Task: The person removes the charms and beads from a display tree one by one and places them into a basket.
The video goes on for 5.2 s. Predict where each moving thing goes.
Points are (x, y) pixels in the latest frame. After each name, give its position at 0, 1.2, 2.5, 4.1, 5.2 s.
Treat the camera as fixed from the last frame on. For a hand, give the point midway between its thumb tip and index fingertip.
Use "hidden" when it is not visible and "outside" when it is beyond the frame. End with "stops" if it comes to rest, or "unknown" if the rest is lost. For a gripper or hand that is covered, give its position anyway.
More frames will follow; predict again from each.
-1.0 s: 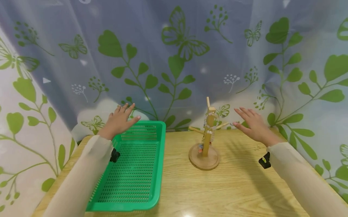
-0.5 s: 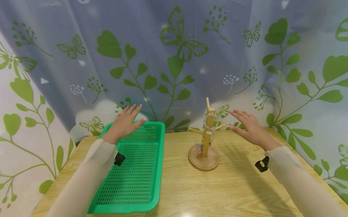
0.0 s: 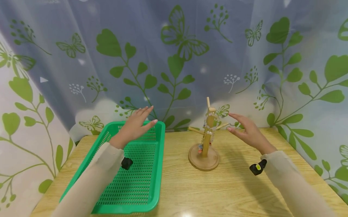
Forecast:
left hand: (156, 114) (180, 116) (199, 117) (206, 121) (210, 113)
right hand: (225, 120) (220, 123) stops

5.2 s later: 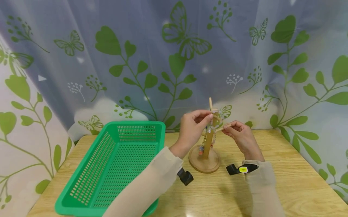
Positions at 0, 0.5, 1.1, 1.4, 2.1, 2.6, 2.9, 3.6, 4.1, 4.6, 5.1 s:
clear white bead bracelet: (216, 120) (217, 120) (218, 120) (213, 121) (184, 123) (164, 125) (158, 127) (146, 132) (141, 135) (137, 140) (139, 145)
left hand: (211, 114) (213, 114) (212, 114) (205, 115) (180, 117) (163, 119) (156, 121) (147, 125) (143, 130) (139, 134) (141, 138)

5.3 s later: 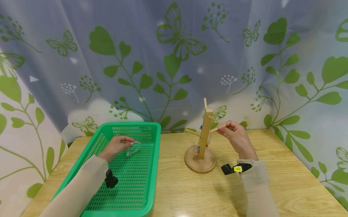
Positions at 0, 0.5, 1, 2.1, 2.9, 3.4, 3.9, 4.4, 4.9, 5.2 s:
clear white bead bracelet: (134, 148) (140, 156) stops
left hand: (137, 140) (137, 136) (147, 127) (184, 134) (196, 140) (196, 143) (197, 147) stops

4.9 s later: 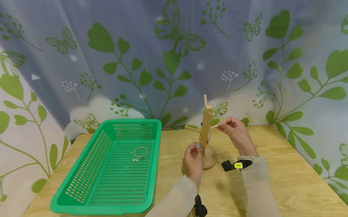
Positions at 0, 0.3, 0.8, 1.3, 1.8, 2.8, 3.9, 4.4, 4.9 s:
blue and pink charm keychain: (198, 146) (198, 144) (196, 141) (196, 137) (193, 132) (180, 124) (166, 99) (161, 106) (150, 119)
left hand: (199, 145) (199, 143) (196, 140) (196, 136) (193, 130) (182, 123) (169, 100) (164, 107) (152, 118)

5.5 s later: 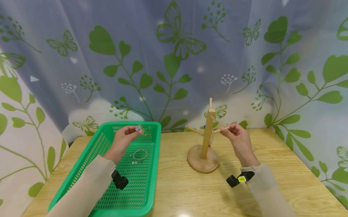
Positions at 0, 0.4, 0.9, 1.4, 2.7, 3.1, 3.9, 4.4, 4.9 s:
blue and pink charm keychain: (140, 129) (138, 133) (138, 135) (137, 141) (147, 152) stops
wooden display tree: (207, 140) (204, 140) (202, 140) (202, 140) (202, 140) (203, 140) (201, 137) (199, 136) (200, 134)
left hand: (142, 128) (140, 131) (140, 133) (140, 139) (139, 142) (141, 139) (145, 133) (156, 131) (168, 130)
right hand: (220, 128) (218, 130) (215, 131) (216, 114) (207, 102) (209, 103) (213, 104) (215, 105) (217, 107)

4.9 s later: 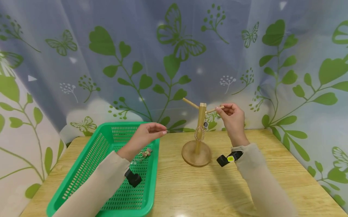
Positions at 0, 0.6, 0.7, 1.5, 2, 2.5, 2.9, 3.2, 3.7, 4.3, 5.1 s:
thin rose-gold charm bracelet: (199, 134) (199, 134) (199, 134) (199, 134) (199, 134) (198, 133) (196, 133) (193, 133) (192, 130) (194, 130) (197, 132)
left hand: (168, 130) (177, 127) (179, 127) (188, 127) (192, 129) (194, 131) (193, 131) (191, 128) (190, 125) stops

